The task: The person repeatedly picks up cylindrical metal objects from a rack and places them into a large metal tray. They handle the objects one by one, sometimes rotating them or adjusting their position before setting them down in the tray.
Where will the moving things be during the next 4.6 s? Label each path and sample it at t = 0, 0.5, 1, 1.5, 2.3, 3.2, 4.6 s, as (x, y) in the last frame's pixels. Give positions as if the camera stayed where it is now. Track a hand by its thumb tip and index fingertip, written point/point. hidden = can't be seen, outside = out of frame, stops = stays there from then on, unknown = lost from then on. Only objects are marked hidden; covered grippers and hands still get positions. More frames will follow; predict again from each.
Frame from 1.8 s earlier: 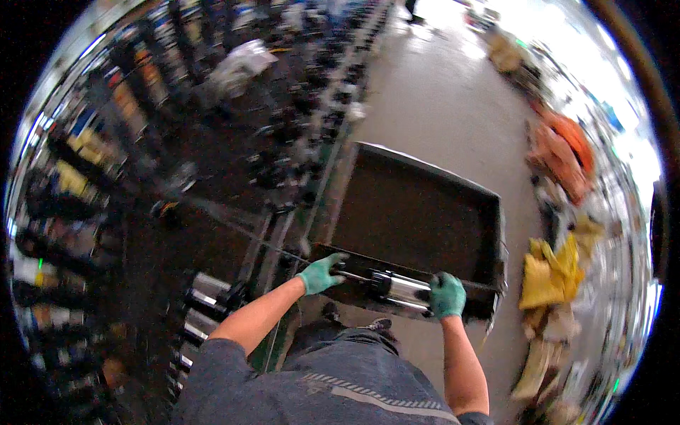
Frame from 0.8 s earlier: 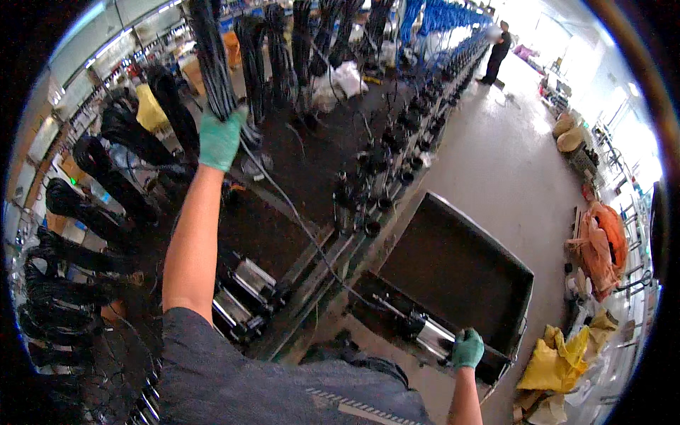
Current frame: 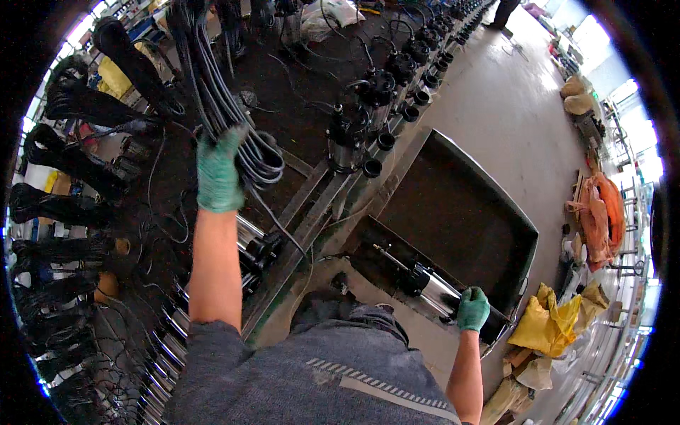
steel and black submersible pump: (438, 293) (434, 294) (425, 289) (417, 279) (417, 276) (423, 285) (425, 297)
coiled black power cable: (218, 101) (286, 160) stops
metal air inflator with yellow hose: (499, 336) (499, 336) (499, 336) (499, 336) (496, 334) (351, 287) (340, 273)
left hand: (249, 126)/(248, 117) (370, 239)/(362, 233) (374, 251)/(381, 247) (376, 240)/(373, 241) (345, 235)/(346, 232) (354, 227)/(357, 239) (369, 236)/(365, 244)
right hand: (468, 290)/(470, 292) (467, 289)/(468, 291) (462, 288)/(463, 292) (457, 282)/(457, 286) (484, 338)/(485, 342) (460, 302)/(463, 295) (464, 292)/(464, 290)

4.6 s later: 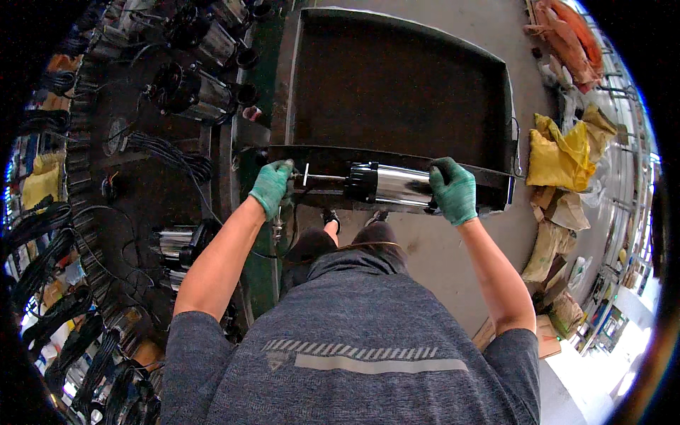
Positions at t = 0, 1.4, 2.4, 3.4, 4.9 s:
steel and black submersible pump: (399, 186) (374, 176) (458, 136) (400, 113) (396, 116)
metal T-handle fitting: (316, 176) (316, 176) (382, 102) (341, 104) (356, 101)
metal air inflator with yellow hose: (278, 221) (496, 189) (504, 198) stops
left hand: (292, 160)/(294, 170) (293, 211)/(286, 212) (279, 168)/(272, 160) (333, 122)/(322, 135) (321, 120)/(307, 131)
right hand: (434, 169)/(434, 166) (497, 207)/(501, 208) (495, 142)/(497, 136) (427, 110)/(429, 96) (484, 137)/(485, 142)

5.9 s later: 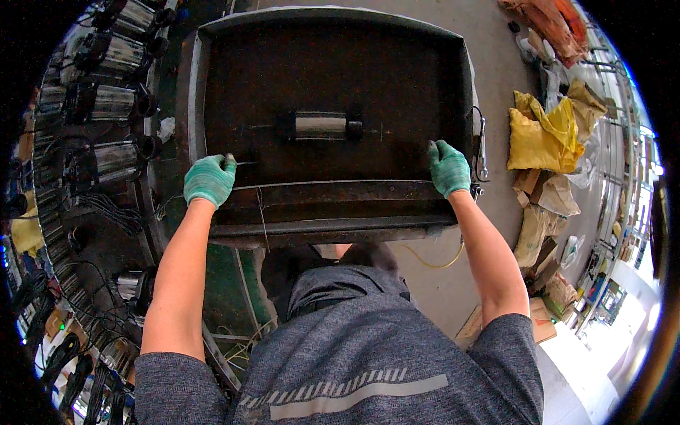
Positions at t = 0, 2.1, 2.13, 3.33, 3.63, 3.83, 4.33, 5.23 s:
metal T-handle fitting: (377, 132) (377, 132) (377, 132) (377, 132) (377, 132) (377, 132) (385, 132) (369, 151)
left hand: (230, 154)/(222, 166) (229, 154)/(222, 164) (229, 155)/(222, 164) (230, 155)/(222, 164) (226, 158)/(219, 157) (250, 145)/(247, 135) (351, 126)/(342, 122) (324, 136)/(314, 138)

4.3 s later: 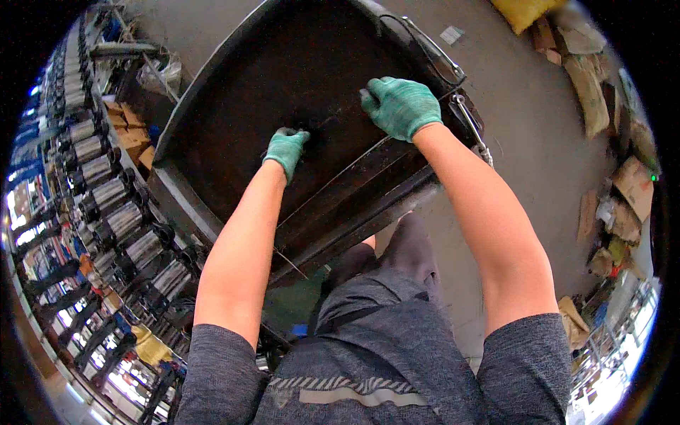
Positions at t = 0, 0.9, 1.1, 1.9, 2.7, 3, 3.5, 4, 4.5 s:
steel and black submersible pump: (289, 140) (276, 161) (276, 162) (246, 247) (317, 244) (320, 239) (326, 225) (320, 231) (317, 230)
metal T-handle fitting: hidden hidden hidden (208, 269) (268, 288) (273, 271) (281, 247) stops
metal T-handle fitting: (334, 115) (324, 148) (325, 152) (292, 235) (377, 205) (378, 202) (388, 191) (386, 201) (385, 214)
left hand: (308, 131)/(302, 132) (287, 162)/(280, 171) (286, 169)/(279, 174) (257, 255)/(245, 271) (370, 246)/(351, 245) (296, 276)/(272, 265) (273, 276)/(264, 262) (268, 271)/(263, 264) (276, 274)/(262, 264)
right hand: (365, 94)/(378, 94) (365, 94)/(378, 96) (364, 94)/(377, 96) (307, 210)/(309, 192) (380, 183)/(376, 185) (381, 182)/(379, 186) (385, 171)/(388, 162) (328, 208)/(330, 192) (324, 207)/(328, 193)

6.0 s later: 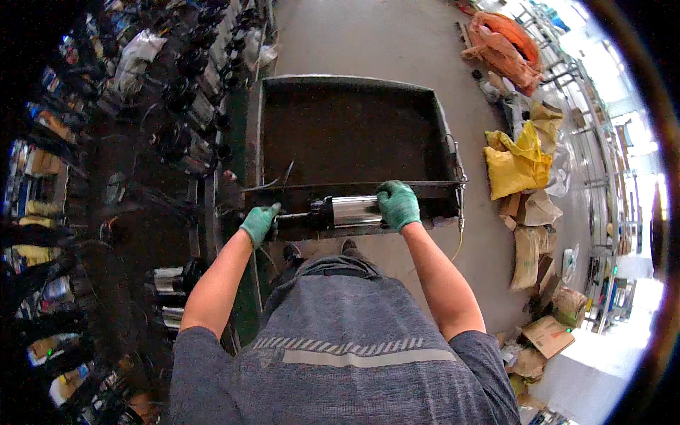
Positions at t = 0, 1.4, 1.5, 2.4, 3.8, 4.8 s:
metal T-handle fitting: (289, 217) (239, 182) hidden hidden hidden hidden
left hand: (279, 208)/(282, 218) (263, 190)/(258, 189) (279, 183)/(269, 172) (327, 233)/(315, 195) stops
right hand: (382, 193)/(381, 191) (381, 191)/(380, 189) (380, 190)/(379, 188) (398, 213)/(402, 211) (402, 215)/(391, 205) (393, 203)/(394, 216)

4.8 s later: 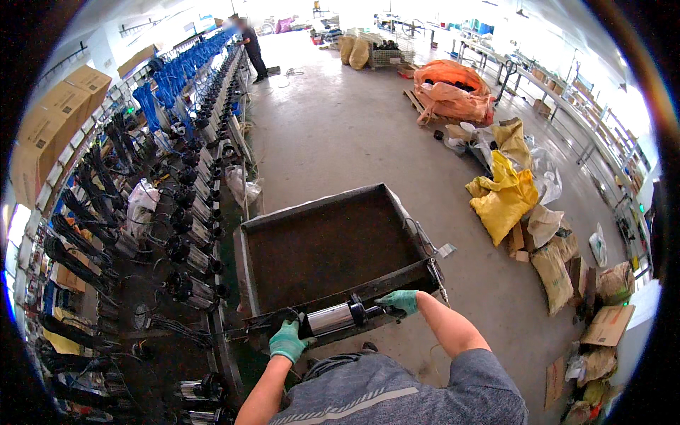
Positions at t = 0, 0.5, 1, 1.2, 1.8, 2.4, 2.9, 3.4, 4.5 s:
steel and black submersible pump: (329, 320) (331, 318) (332, 316) (332, 316) (382, 298) (383, 299) (326, 318) (377, 297) (364, 303)
metal T-handle fitting: (376, 310) (376, 308) (374, 299) (413, 282) hidden hidden hidden hidden hidden
left hand: (316, 342)/(300, 313) (316, 341)/(301, 312) (277, 321)/(282, 328) (257, 315)/(263, 332) (298, 304)/(318, 299) (295, 304)/(313, 302) (251, 324)/(255, 326) (291, 305)/(310, 302) (238, 313)/(257, 316)
right hand: (375, 301)/(381, 312) (383, 317)/(374, 311) (386, 296)/(383, 293) (422, 284)/(420, 280) (419, 288)/(420, 283) (408, 296)/(407, 289) (348, 312)/(354, 301) (396, 294)/(398, 290) (395, 290)/(389, 280)

